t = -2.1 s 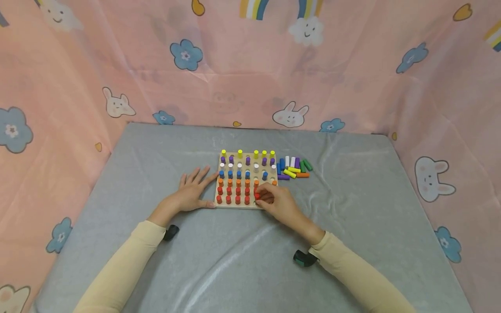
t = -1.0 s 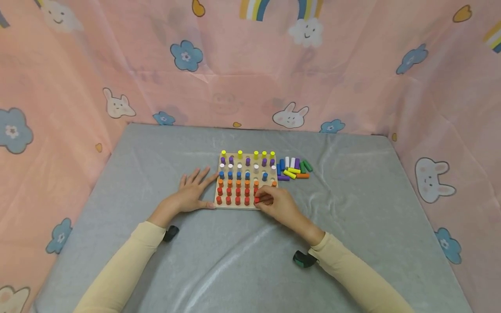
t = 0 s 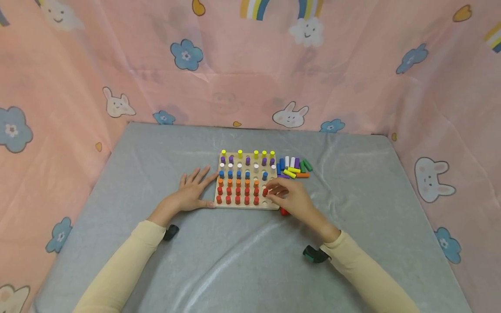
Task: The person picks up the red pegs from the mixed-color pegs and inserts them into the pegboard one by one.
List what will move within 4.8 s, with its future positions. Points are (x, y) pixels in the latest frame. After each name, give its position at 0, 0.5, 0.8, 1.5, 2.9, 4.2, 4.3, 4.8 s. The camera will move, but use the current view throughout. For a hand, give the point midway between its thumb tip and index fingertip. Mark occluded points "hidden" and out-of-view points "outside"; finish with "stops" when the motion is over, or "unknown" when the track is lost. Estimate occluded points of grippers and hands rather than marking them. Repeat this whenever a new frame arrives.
red wooden peg: hidden (287, 208) (287, 208) (287, 208) (296, 200) (295, 199) (295, 199) (288, 199)
right hand: (274, 192) (287, 191) (291, 195) (293, 203) (301, 199) (299, 201) (298, 200) (291, 200)

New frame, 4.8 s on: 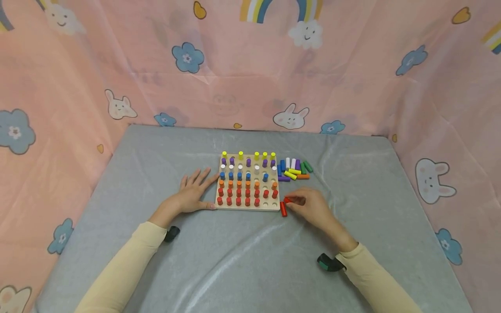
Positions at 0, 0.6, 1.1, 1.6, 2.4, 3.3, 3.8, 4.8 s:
red wooden peg: (289, 200) (278, 199) (274, 197) (270, 197) (267, 199) stops
right hand: (292, 201) (282, 201) (278, 199) (275, 198) (272, 200) (271, 200) (273, 201) (288, 199)

